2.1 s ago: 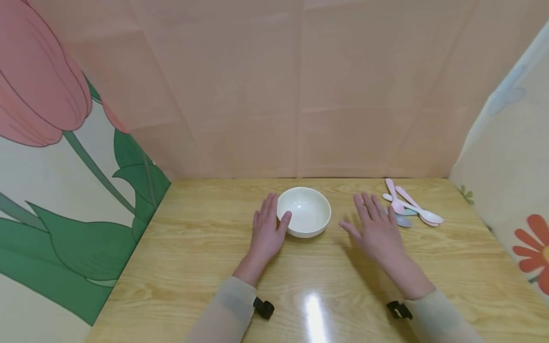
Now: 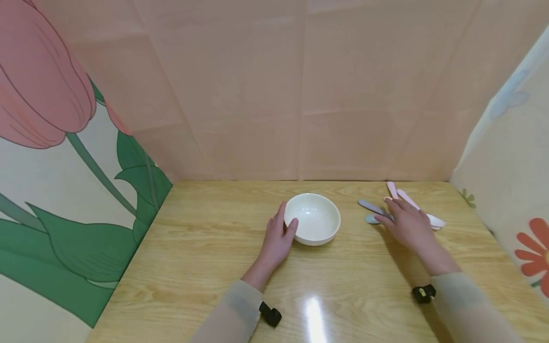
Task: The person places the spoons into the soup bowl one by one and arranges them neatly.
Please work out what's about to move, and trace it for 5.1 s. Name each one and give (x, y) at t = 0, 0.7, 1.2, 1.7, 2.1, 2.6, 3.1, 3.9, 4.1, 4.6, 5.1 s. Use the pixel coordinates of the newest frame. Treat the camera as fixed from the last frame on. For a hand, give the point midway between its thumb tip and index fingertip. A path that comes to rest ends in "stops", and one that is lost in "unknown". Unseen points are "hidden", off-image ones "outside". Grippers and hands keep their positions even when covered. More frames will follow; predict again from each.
lavender plastic spoon: (380, 212) (380, 212) (380, 212) (382, 214) (381, 215) (372, 210) (367, 207) (366, 209) (366, 209) (366, 206) (365, 200)
right hand: (391, 207) (396, 213) (395, 213) (393, 217) (392, 219) (383, 206) (376, 203) (377, 211) (377, 210) (377, 205) (374, 198)

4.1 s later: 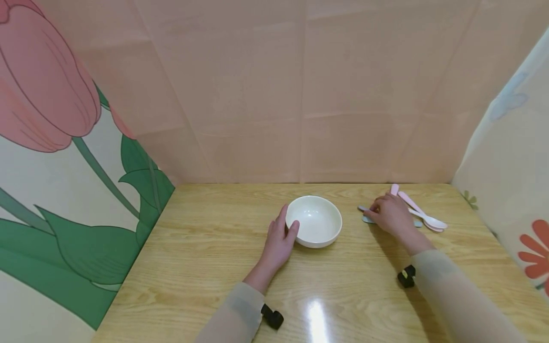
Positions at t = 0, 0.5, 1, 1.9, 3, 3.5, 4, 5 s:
lavender plastic spoon: (367, 211) (367, 208) (366, 202) (365, 213) (357, 213) (356, 213) (359, 212) (360, 203)
right hand: (379, 213) (378, 207) (375, 200) (374, 195) (375, 198) (371, 197) (371, 196) (375, 182)

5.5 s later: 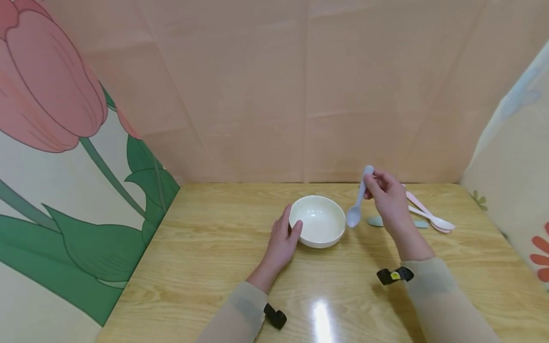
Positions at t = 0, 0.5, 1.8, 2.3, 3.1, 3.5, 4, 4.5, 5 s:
lavender plastic spoon: (360, 197) (346, 195) (320, 206) (313, 211) (310, 213) stops
right hand: (374, 174) (360, 171) (332, 183) (324, 189) (321, 191) (318, 194) stops

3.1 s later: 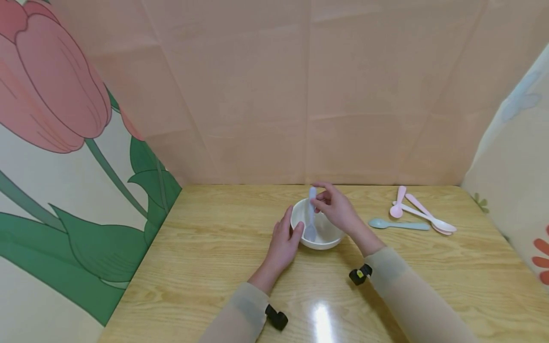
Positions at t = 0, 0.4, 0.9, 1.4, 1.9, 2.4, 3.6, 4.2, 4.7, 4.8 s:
right hand: (322, 193) (319, 196) (318, 197) (319, 198) (319, 198) (321, 195) (342, 190) (358, 193) (374, 194) (379, 194)

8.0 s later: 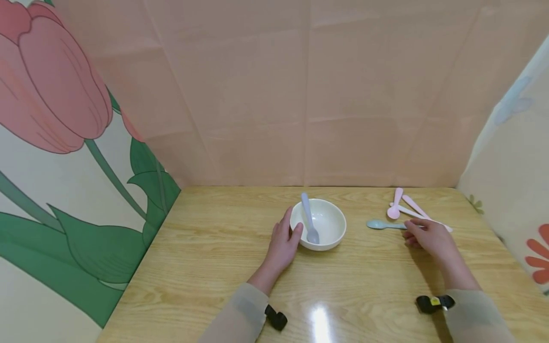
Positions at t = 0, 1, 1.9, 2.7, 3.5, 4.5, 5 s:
light teal plastic spoon: (397, 226) (397, 227) (401, 237) (402, 237) (396, 232) (381, 210) (367, 205)
right hand: (419, 223) (418, 224) (415, 229) (415, 222) (406, 216) (392, 195) (378, 190)

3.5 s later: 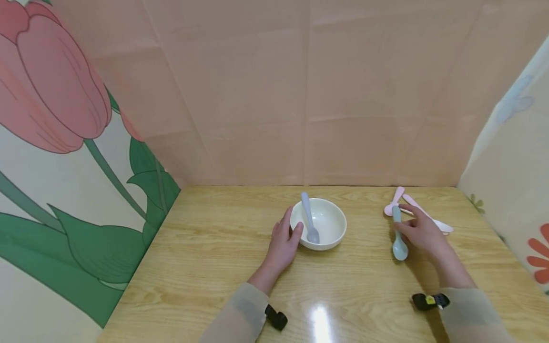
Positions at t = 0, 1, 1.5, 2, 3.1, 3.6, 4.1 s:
light teal plastic spoon: (398, 232) (379, 214) (366, 209) (353, 207) (327, 207) (320, 210) (316, 213)
right hand: (407, 215) (393, 194) (379, 189) (365, 187) (338, 188) (329, 191) (326, 194)

